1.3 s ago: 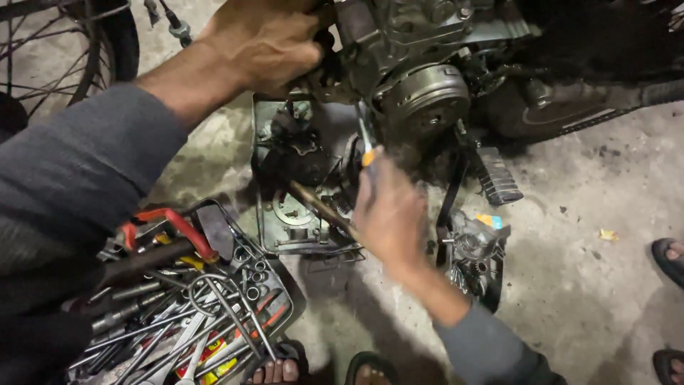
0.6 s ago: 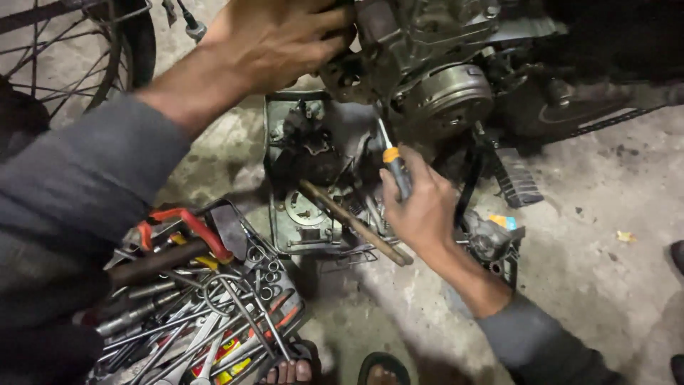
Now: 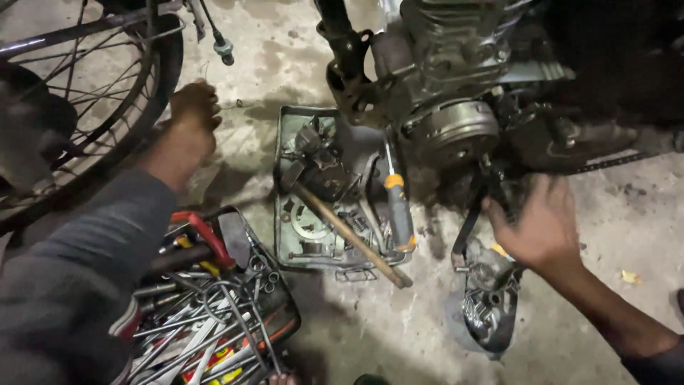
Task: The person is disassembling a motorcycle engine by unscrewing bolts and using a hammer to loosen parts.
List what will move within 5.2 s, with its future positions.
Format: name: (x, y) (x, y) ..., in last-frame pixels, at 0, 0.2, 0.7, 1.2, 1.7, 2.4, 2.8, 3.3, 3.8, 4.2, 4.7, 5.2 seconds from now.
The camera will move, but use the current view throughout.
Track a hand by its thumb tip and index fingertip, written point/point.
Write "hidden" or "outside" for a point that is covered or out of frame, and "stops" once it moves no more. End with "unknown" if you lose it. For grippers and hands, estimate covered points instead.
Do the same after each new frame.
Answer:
left hand: (225, 119)/(214, 101) (241, 120)/(233, 87) (315, 49)/(331, 58) (357, 120)/(328, 73) (353, 119)/(345, 70) (334, 87)/(324, 71) (340, 73)/(379, 63) (354, 71)/(380, 53) (359, 73)/(374, 60) (353, 77)/(378, 60) (353, 79)/(371, 70) (267, 193)/(275, 190)
right hand: (485, 198)/(528, 180) (483, 198)/(516, 187) (352, 206)/(360, 184) (402, 115)/(403, 98) (381, 79)/(379, 98) (378, 191)/(377, 187) (390, 198)/(398, 187) (387, 203)/(395, 205) (399, 207)/(408, 196) (394, 202)/(406, 191) (384, 201)/(410, 182) (368, 241)/(369, 231)

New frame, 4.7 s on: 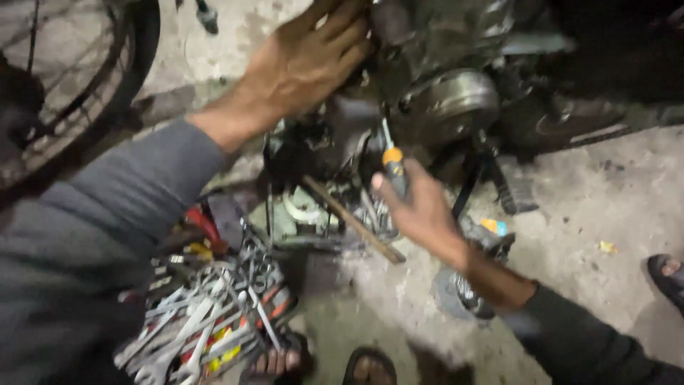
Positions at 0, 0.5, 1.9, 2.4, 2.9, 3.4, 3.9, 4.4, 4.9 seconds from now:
long metal bolt: hidden hidden (330, 126) (404, 125) (401, 129) (379, 130) (364, 89) (354, 75) (349, 75)
left hand: (345, 46)/(365, 36) (255, 173)/(263, 169) (300, 137)/(300, 108) (366, 136)/(361, 98) (363, 137)/(353, 104) (354, 133)/(343, 101) (309, 74)/(309, 69) (308, 9)/(308, 19) (312, 6)/(315, 16)
right hand: (379, 178)/(403, 158) (360, 220)/(361, 210) (367, 142)/(345, 146) (456, 127)/(438, 108) (434, 133)/(425, 117) (406, 133)/(399, 123) (383, 97)/(371, 82) (371, 90)/(364, 75) (352, 110)/(346, 78)

